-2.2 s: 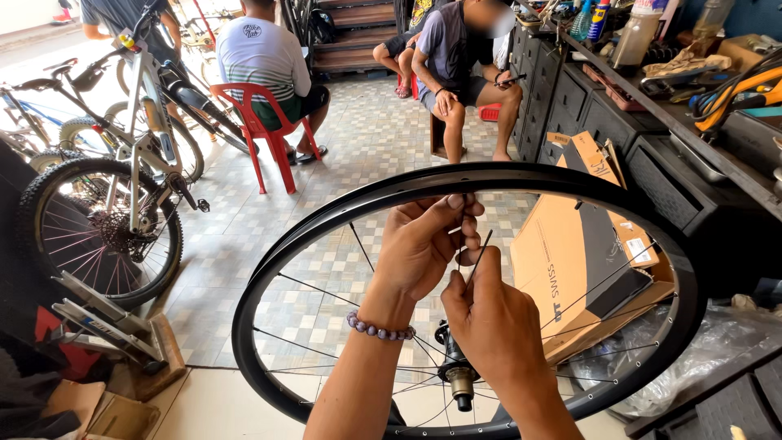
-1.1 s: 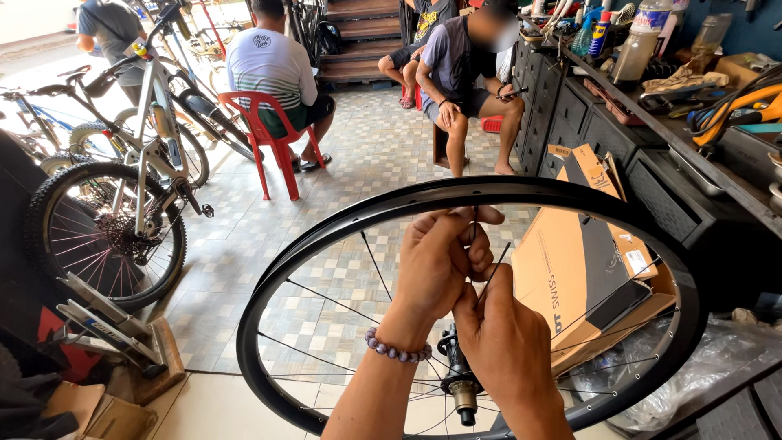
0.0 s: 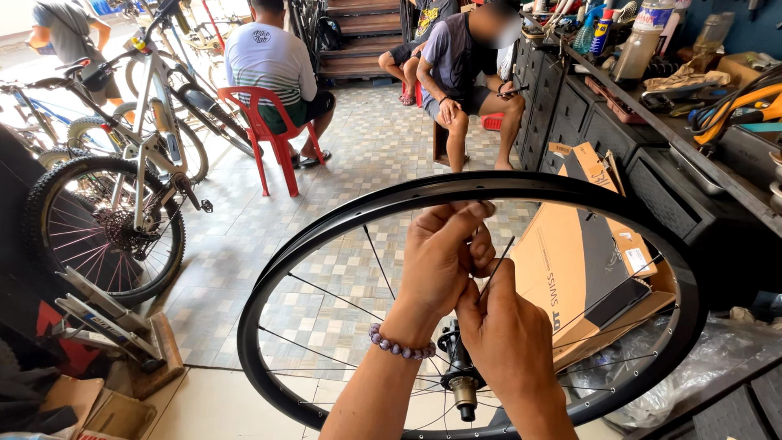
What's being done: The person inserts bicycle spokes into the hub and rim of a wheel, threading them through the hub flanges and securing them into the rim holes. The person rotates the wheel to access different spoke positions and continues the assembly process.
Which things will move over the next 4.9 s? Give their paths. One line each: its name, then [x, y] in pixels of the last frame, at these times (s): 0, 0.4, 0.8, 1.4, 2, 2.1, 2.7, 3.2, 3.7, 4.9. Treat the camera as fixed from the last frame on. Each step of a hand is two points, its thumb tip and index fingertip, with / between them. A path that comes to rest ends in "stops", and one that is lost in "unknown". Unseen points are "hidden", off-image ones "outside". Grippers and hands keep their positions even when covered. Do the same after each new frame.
black bicycle wheel: [469, 330] [471, 331] [472, 332] [465, 315] [470, 325] stops
left hand: [481, 205]/[484, 209] [471, 207]/[487, 209] [465, 209]/[476, 204] [483, 255]/[452, 230] [593, 220]/[591, 220] [584, 220]/[588, 220] [570, 215]/[581, 218] [575, 215]/[579, 220] [577, 218]/[583, 220] [589, 221]/[592, 228]
right hand: [468, 288]/[487, 275] [469, 289]/[489, 278] [471, 288]/[492, 279] [477, 298]/[496, 287] [545, 303]/[577, 262] [543, 300]/[568, 259] [537, 303]/[556, 264] [541, 307]/[558, 268] [544, 307]/[560, 269] [537, 309]/[562, 269]

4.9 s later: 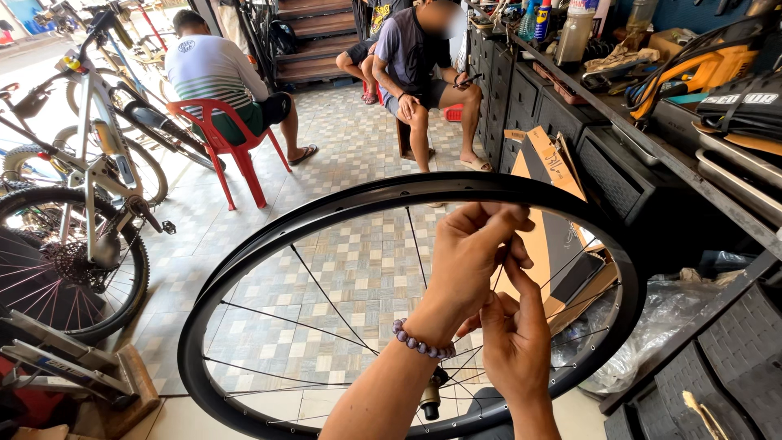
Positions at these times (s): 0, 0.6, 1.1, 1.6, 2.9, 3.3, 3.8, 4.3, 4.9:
black bicycle wheel: [415, 325] [415, 328] [413, 329] [410, 329] [410, 329] [411, 325] [413, 321] [404, 269] [386, 255]
left hand: [515, 209]/[521, 215] [518, 211]/[525, 219] [518, 214]/[532, 222] [515, 212]/[536, 226] [524, 211]/[532, 217] [524, 215]/[521, 216] [517, 197]/[527, 206] [392, 92]/[404, 101] [382, 180]/[358, 172]
right hand: [482, 299]/[503, 256] [485, 301]/[507, 257] [487, 302]/[506, 258] [488, 301]/[513, 258] [489, 296]/[513, 255] [491, 292]/[514, 253] [488, 289]/[514, 246] [674, 291]/[715, 248] [525, 224]/[577, 165]

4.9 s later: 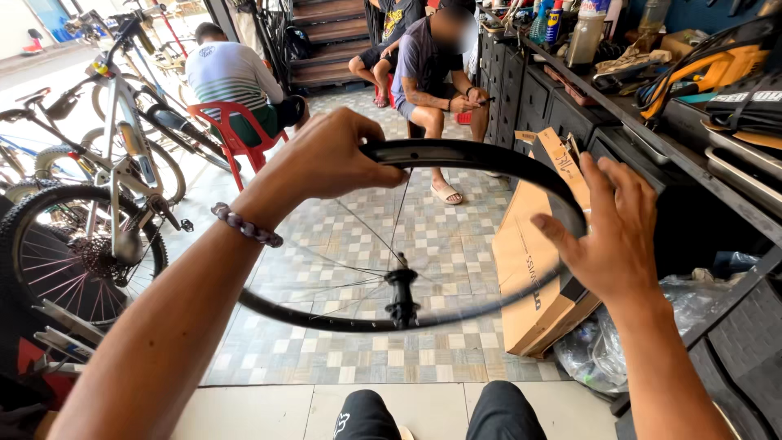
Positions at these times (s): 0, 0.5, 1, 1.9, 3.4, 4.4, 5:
black bicycle wheel: [401, 251] [437, 311] [436, 306] [433, 301] [436, 295] [448, 294] [447, 295]
left hand: [399, 178]/[374, 170] [419, 162]/[391, 153] [401, 328]/[384, 317] [419, 319]/[419, 310] [426, 314]/[425, 304] stops
right hand: [538, 223]/[589, 164] [551, 196]/[574, 186] [563, 177]/[569, 205] [564, 189]/[568, 200] [596, 176]/[567, 197] [599, 177]/[575, 195] [596, 177]/[575, 195]

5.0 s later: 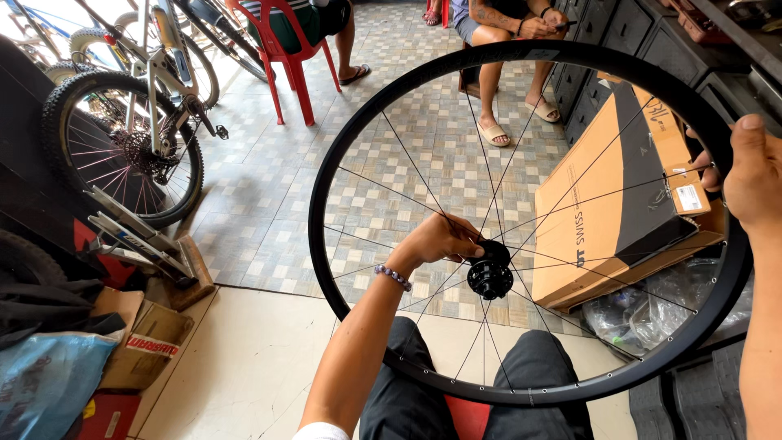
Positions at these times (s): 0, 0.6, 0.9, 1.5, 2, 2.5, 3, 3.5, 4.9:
right hand: [751, 119]/[701, 141] [749, 117]/[701, 138] [742, 112]/[700, 144] [772, 109]/[711, 137] outside/[716, 136] outside/[714, 138] outside/[714, 139] outside/[715, 144] [778, 133]/[710, 153]

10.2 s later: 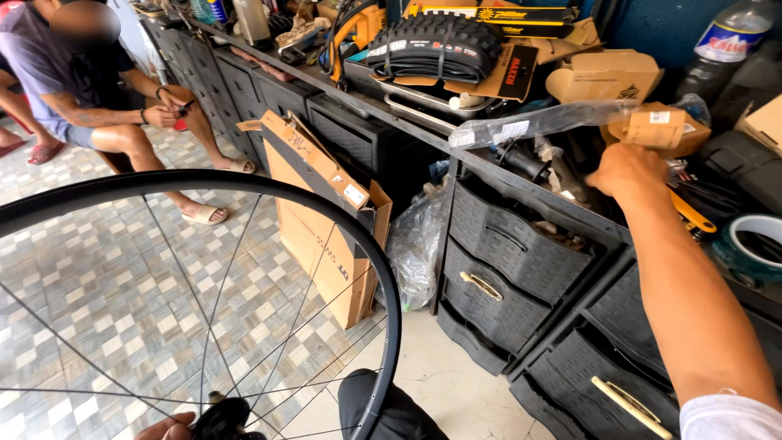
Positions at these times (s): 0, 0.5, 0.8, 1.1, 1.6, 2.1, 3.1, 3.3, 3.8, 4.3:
black bicycle wheel: [195, 367] [194, 371] [194, 337] [226, 335] [190, 360] [194, 350] stops
long clear plastic spoke bag: [540, 122] [544, 93] [485, 160] [433, 224] [296, 393] [298, 388] [301, 380] [313, 400] outside hidden
loose black spokes: hidden [642, 90] [544, 153] [423, 231] [142, 412] [113, 425] [180, 373] [208, 353] outside outside
left hand: [184, 415]/[188, 413] [186, 410]/[190, 410] [207, 363]/[212, 347] [181, 364]/[198, 351] [154, 410]/[154, 400] [160, 410]/[163, 404] [144, 401]/[160, 379] [158, 390]/[170, 368] [163, 384]/[184, 372] [163, 391]/[185, 376]
right hand: [590, 180]/[609, 167] [666, 125]/[670, 118] [594, 125]/[592, 116] [400, 184]/[395, 169] [189, 394]/[190, 381] [184, 405]/[190, 393] [214, 358]/[219, 340] [238, 346]/[240, 331] outside/[236, 438] outside

